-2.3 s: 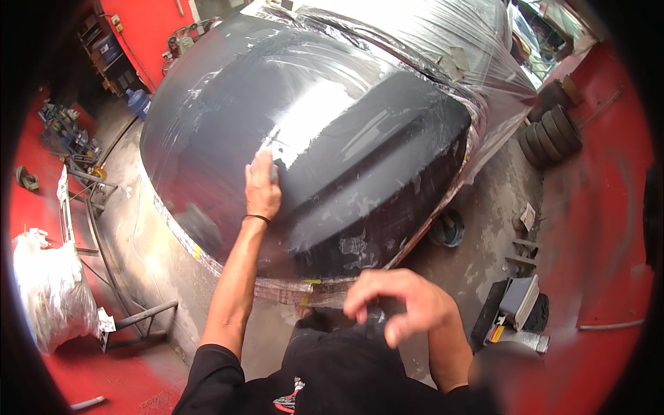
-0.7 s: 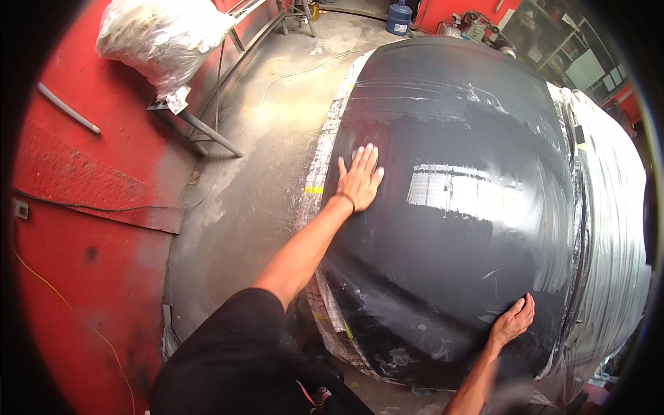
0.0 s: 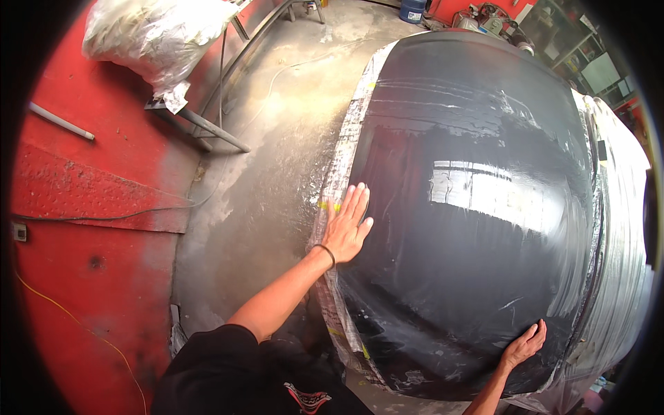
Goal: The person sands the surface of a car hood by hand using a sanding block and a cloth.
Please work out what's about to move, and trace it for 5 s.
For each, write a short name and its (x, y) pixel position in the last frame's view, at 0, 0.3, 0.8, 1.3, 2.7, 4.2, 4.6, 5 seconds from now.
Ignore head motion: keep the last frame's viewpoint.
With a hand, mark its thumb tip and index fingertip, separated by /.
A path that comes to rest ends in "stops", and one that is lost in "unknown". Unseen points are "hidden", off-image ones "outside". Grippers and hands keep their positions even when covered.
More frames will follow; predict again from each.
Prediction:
small round grey sanding block: (361, 211) (380, 230) (411, 265) (442, 299) hidden hidden hidden (361, 224)
left hand: (369, 214)/(365, 184) (375, 153)/(367, 130) (374, 165)/(363, 141) (449, 319)/(454, 291) (477, 284)/(487, 256) (418, 146)/(413, 122) (391, 173)/(389, 145) (369, 230)/(367, 200)
right hand: (536, 325)/(543, 319) (537, 321)/(543, 315) (537, 318)/(542, 310) (536, 313)/(542, 305) (528, 317)/(538, 312) (529, 323)/(537, 315) (531, 326)/(539, 318) (532, 328)/(541, 322)

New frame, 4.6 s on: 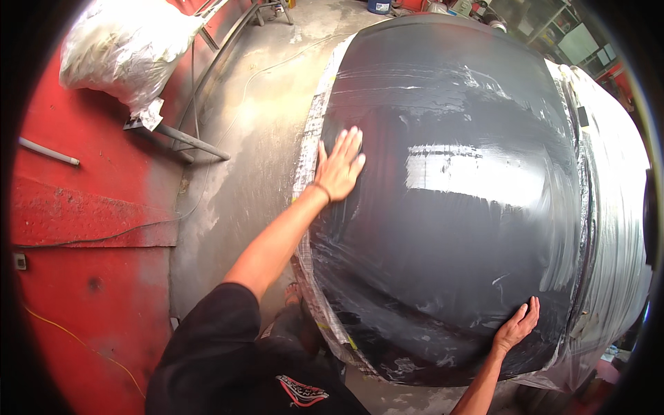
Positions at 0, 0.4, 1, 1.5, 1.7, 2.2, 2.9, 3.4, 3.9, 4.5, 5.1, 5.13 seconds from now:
small round grey sanding block: hidden (337, 216) hidden hidden hidden (422, 285) hidden hidden hidden hidden hidden hidden
left hand: (363, 163)/(359, 136) (346, 220)/(341, 191) (353, 213)/(338, 187) (348, 250)/(336, 223) (346, 195)/(333, 172) (432, 306)/(435, 276) (421, 237)/(422, 206) (472, 222)/(477, 192) (429, 223)/(438, 192) (390, 194)/(393, 163) (362, 172)/(356, 146) (360, 154)/(352, 131)

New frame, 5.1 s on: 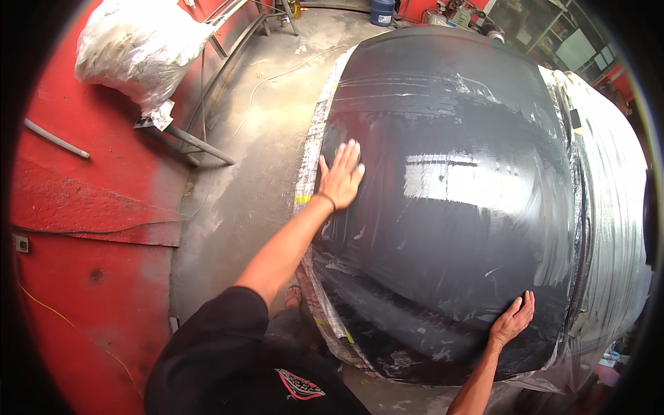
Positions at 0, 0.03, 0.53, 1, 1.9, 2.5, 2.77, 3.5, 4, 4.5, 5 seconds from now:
small round grey sanding block: hidden hidden hidden hidden (413, 275) (394, 286) (385, 291) (377, 247) (371, 215) (427, 177) (467, 173)
left hand: (360, 173)/(355, 149) (358, 157)/(351, 135) (341, 184)/(336, 160) (336, 233)/(332, 206) (425, 291)/(420, 263) (386, 271)/(370, 247) (415, 301)/(396, 278) (334, 238)/(313, 225) (395, 226)/(379, 201) (448, 198)/(439, 171) (482, 200)/(478, 173)

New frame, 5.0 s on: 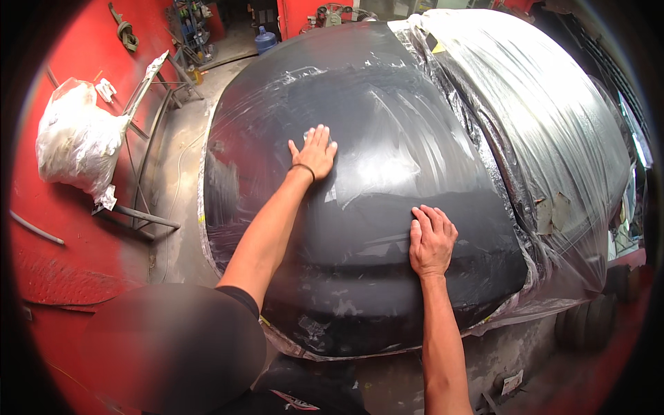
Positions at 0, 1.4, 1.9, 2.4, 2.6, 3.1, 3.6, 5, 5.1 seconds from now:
small round grey sanding block: (313, 138) (299, 243) (268, 241) (248, 239) hidden hidden hidden hidden hidden
left hand: (338, 152)/(329, 133) (311, 251)/(303, 223) (286, 247)/(273, 224) (265, 243)/(252, 222) (249, 180)/(242, 168) (246, 192)/(238, 178) (239, 198)/(231, 186) (254, 390)/(246, 388) (287, 376)/(279, 370)
right hand: (418, 223)/(420, 210) (442, 224)/(449, 212) (448, 224)/(454, 212) (446, 225)/(453, 212) (443, 223)/(448, 211) (453, 228)/(460, 217) (435, 217)/(443, 216) outside/(374, 414) outside

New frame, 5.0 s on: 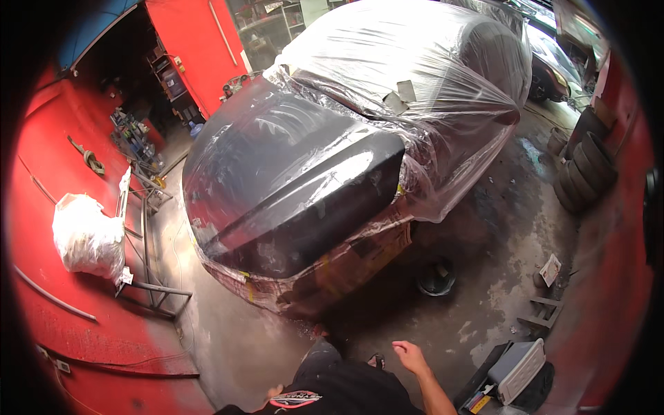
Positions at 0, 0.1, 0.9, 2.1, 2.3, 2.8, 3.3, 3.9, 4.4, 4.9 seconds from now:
small round grey sanding block: hidden hidden (454, 310) hidden hidden hidden (474, 264) hidden hidden hidden
light blue cloth: hidden hidden hidden (455, 262) (465, 256) (479, 262) (377, 297) outside (184, 366) (163, 316)
left hand: (283, 379)/(279, 385) (299, 344)/(295, 347) (425, 318)/(423, 313) (447, 250)/(461, 255) (458, 245)/(466, 247) (485, 249)/(487, 249) (361, 278)/(387, 275) outside (196, 400)/(195, 400) (167, 310)/(166, 309)
right hand: (390, 346)/(389, 340) (421, 344)/(421, 337) (451, 308)/(457, 306) (467, 275)/(463, 260) (487, 267)/(490, 250) (481, 252)/(472, 246) (486, 250)/(477, 251) (426, 305)/(430, 301) (354, 326)/(366, 326) (277, 331)/(287, 338)

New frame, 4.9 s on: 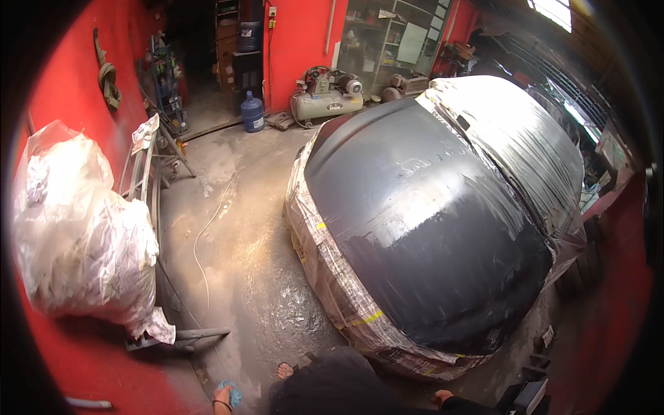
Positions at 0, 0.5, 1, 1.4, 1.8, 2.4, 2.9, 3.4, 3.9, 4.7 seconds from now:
light blue cloth: (230, 395) (183, 218) (212, 154) (231, 123) (242, 102) (324, 86) (361, 88) (384, 101) (435, 83) (477, 151)
left hand: (236, 386)/(234, 385) (179, 213)/(186, 209) (184, 173)/(189, 175) (230, 117)/(236, 118) (246, 95)/(250, 98) (327, 83)/(331, 86) (365, 85)/(367, 88) (389, 98)/(390, 100) (436, 80)/(441, 85) (475, 148)/(474, 153)
right hand: (432, 400)/(439, 404) (354, 384)/(356, 393) (320, 316)/(324, 329) (272, 269)/(273, 283) (268, 224)/(266, 237) (262, 190)/(255, 199) (264, 183)/(259, 193) (275, 147)/(268, 152) (406, 144)/(414, 152) (460, 158)/(464, 169)

